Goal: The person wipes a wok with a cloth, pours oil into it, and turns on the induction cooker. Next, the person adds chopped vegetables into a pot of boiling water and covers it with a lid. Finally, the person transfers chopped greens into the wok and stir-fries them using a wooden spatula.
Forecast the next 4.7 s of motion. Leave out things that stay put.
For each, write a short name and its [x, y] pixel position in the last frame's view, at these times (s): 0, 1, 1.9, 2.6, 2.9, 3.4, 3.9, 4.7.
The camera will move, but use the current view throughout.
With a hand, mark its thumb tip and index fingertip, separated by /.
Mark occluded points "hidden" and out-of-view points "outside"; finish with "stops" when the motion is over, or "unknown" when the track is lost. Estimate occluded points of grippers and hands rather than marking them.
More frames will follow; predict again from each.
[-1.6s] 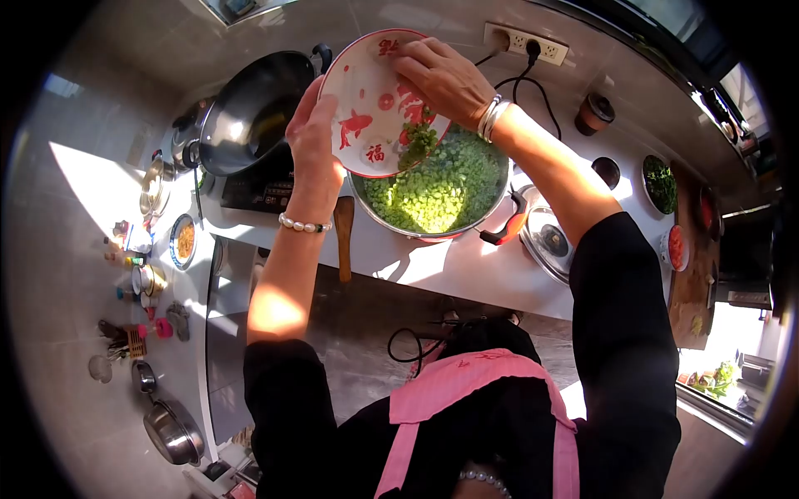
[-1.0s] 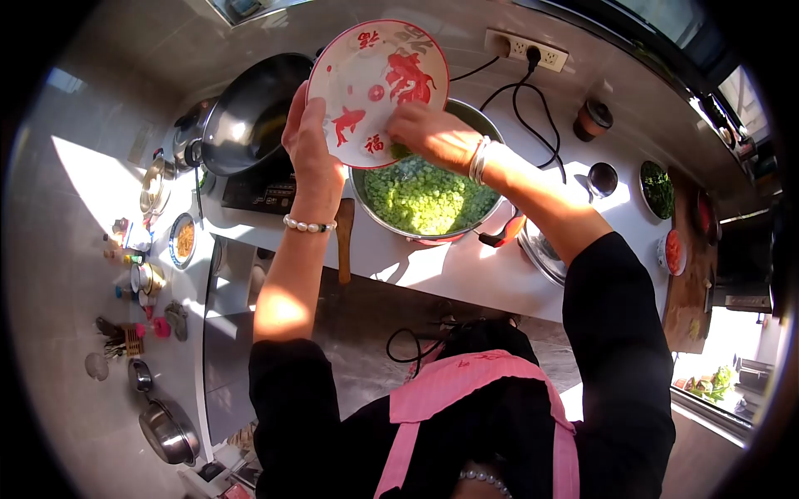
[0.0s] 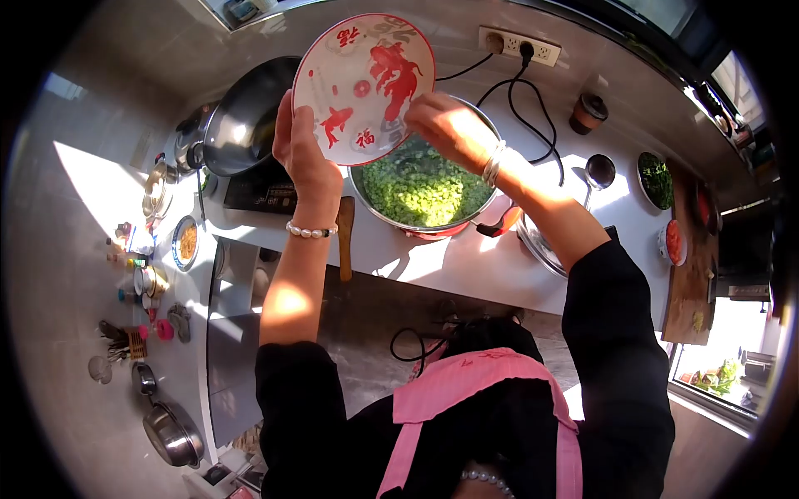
white bowl with red fish pattern: [363, 90] [341, 83] [426, 90] [658, 302] [651, 299] [647, 293] [655, 294] [655, 294]
steel pot lid with red handle: [547, 237] [547, 237] [547, 237] [547, 237] [547, 237] [547, 237] [547, 237] [587, 250]
left hand: [305, 103]/[299, 86] [286, 116]/[282, 92] [375, 130]/[355, 103] [635, 287]/[645, 283] [645, 301]/[653, 296] [573, 283]/[576, 279] [521, 279]/[523, 271] [547, 265]/[555, 234]
right hand: [416, 133]/[414, 125] [422, 98]/[416, 103] [535, 95]/[503, 111] [666, 324]/[660, 320] [660, 319]/[659, 313] [657, 313]/[652, 321] [609, 279]/[590, 281] [643, 315]/[629, 283]

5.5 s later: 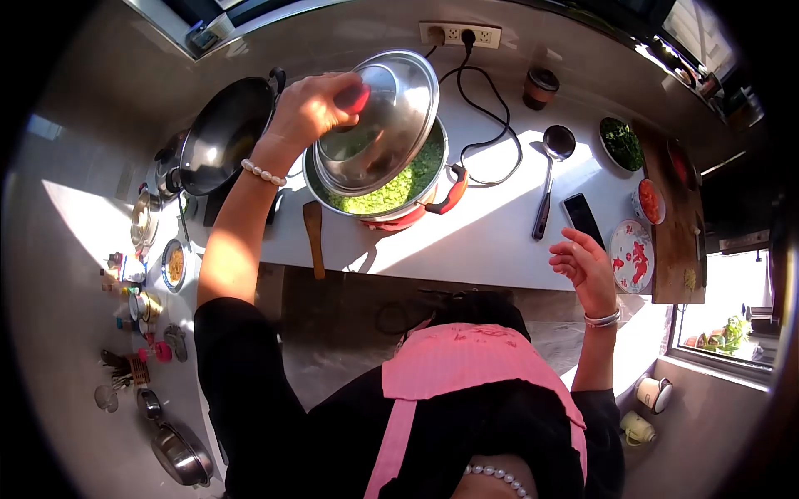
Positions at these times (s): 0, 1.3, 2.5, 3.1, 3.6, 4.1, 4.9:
steel pot lid with red handle: [376, 122] [399, 139] [370, 148] stops
large blue-and-white bowl for greens: [621, 145] [621, 145] [617, 130] [466, 292] [272, 396] [197, 354] [141, 327]
chopped leafy greens: [622, 143] [622, 143] [618, 129] [468, 287] [271, 394] [196, 352] [140, 326]
left hand: [355, 113]/[357, 79] [494, 163]/[515, 138] [476, 310]/[484, 297] [376, 380]/[380, 363] [274, 428]/[272, 393] [214, 383]/[210, 373] [158, 355]/[155, 348]
right hand: [576, 244]/[566, 233] [619, 178]/[615, 177] [633, 165]/[627, 160] [534, 301]/[513, 288] [320, 368]/[308, 359] [220, 330]/[215, 329] [159, 305]/[163, 305]

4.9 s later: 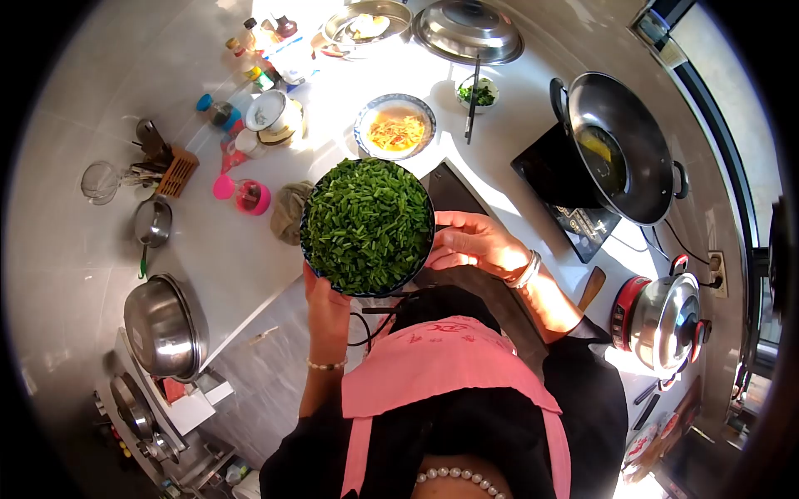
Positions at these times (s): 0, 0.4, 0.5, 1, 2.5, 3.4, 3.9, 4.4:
large blue-and-white bowl for greens: [367, 227] [290, 191] [281, 186] [297, 178] [375, 182] [366, 171] [374, 157] [374, 157]
blue-rimmed dish of orange shredded food: [396, 127] [396, 128] [394, 126] [375, 105] stops
chopped leafy greens: [367, 225] [289, 189] [281, 184] [297, 176] [375, 181] [365, 170] [373, 156] [373, 156]
left hand: [327, 273]/[314, 243] [262, 242]/[253, 215] [258, 236]/[248, 211] [276, 222]/[265, 198] [336, 208]/[340, 196] [317, 210]/[325, 204] [473, 139]/[481, 131] [565, 102]/[555, 84]
right hand: [446, 233]/[430, 222] [417, 160]/[418, 158] [413, 152]/[413, 150] [384, 146]/[384, 146] [415, 191]/[409, 188] [405, 180]/[402, 176] [642, 202]/[640, 190] [686, 187]/[682, 191]

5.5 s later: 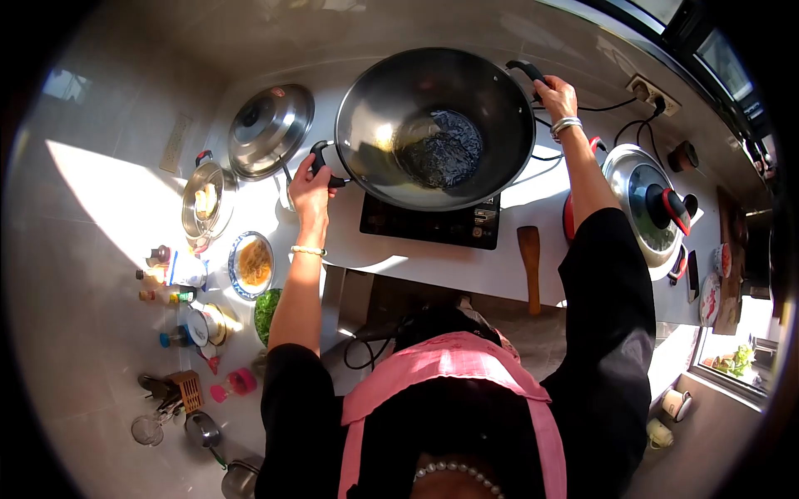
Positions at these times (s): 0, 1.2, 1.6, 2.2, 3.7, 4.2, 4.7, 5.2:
large blue-and-white bowl for greens: [267, 317] [267, 317] [267, 317] [267, 317] [267, 317] [274, 332] [247, 338] [284, 242]
black two-handled wok: [434, 128] [438, 130] [436, 123] [442, 112] [444, 121] stops
chopped leafy greens: [267, 317] [267, 317] [267, 317] [267, 317] [267, 317] [276, 328] [255, 328] [285, 236]
left hand: [327, 169]/[314, 156] [329, 169]/[319, 157] [324, 148]/[317, 137] [324, 135]/[322, 125] [296, 353]/[294, 349] [295, 348]/[290, 342] [276, 362]/[265, 351] [253, 288]/[259, 269]
right hand: [535, 80]/[536, 83] [538, 91]/[539, 85] [537, 88]/[540, 89] [548, 75]/[550, 78] [332, 311]/[326, 299] [301, 317]/[292, 306] [288, 322]/[276, 299] [480, 278]/[488, 266]

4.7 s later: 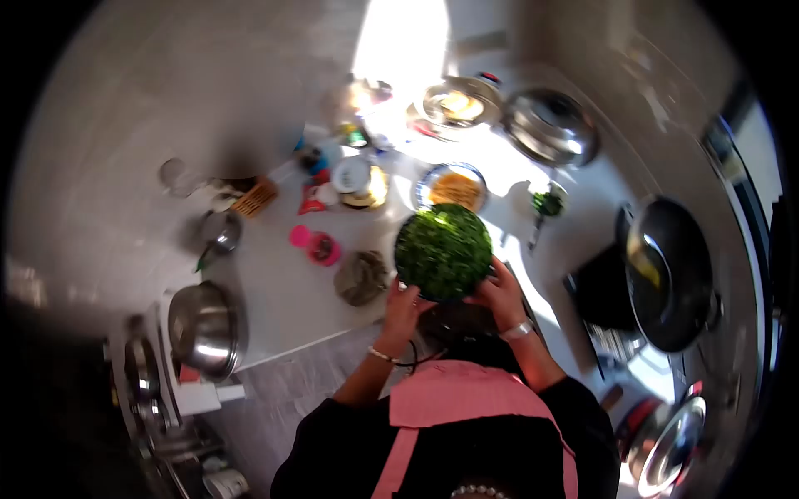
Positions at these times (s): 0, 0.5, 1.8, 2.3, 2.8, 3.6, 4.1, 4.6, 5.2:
large blue-and-white bowl for greens: [443, 253] [568, 243] [664, 251] [692, 267] [659, 225] [651, 228] stops
wooden spatula: [611, 399] [611, 399] [629, 422] [668, 414] [671, 366] [664, 294] [689, 325] [676, 262] [672, 273]
chopped leafy greens: [443, 251] [559, 234] [659, 244] [673, 305] [668, 304] [671, 292] [674, 292] [658, 295] [661, 295]
left hand: [419, 290]/[415, 269] [511, 237]/[522, 229] [664, 215]/[660, 216] [715, 241]/[708, 239] [645, 191]/[645, 184] [623, 197]/[622, 192] [627, 199]/[624, 192] [622, 193]/[616, 188] [621, 197]/[617, 190]
right hand: [480, 281]/[483, 252] [599, 393]/[610, 391] [613, 447]/[612, 445] [652, 449]/[658, 445] [677, 343]/[672, 341] [679, 319]/[671, 307] [704, 338]/[697, 329] [683, 275]/[684, 277] [695, 279]/[693, 280]

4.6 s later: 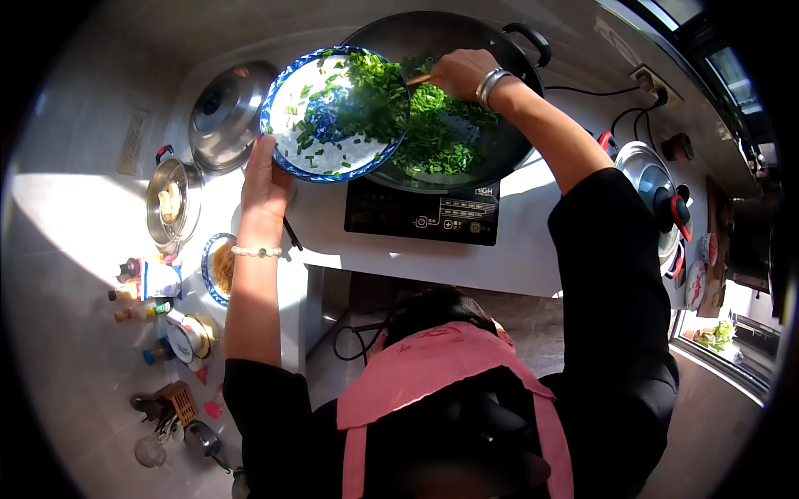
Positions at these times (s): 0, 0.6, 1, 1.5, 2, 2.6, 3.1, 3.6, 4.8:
large blue-and-white bowl for greens: [335, 114] [334, 115] [335, 116] [337, 119] [335, 118] [335, 100] [366, 77] [367, 70] [389, 76]
wooden spatula: [418, 80] [420, 100] [421, 115] [478, 145] [445, 94] [497, 154] stops
chopped leafy greens: [439, 130] [448, 121] [438, 134] [442, 117] [443, 129] [454, 139] stops
left hand: [267, 135]/[272, 126] [271, 137]/[273, 127] [266, 138]/[273, 128] [267, 137]/[274, 128] [271, 138]/[275, 128] [274, 98]/[283, 84] [312, 61]/[312, 55] [318, 58]/[316, 43] [334, 60]/[330, 48]
right hand: [443, 78]/[450, 77] [467, 60]/[469, 61] [441, 115]/[445, 120] [507, 131]/[503, 127] [472, 96]/[474, 95] [407, 58]/[398, 47] [362, 113]/[357, 107] [404, 73]/[402, 72] [379, 38]/[373, 30]

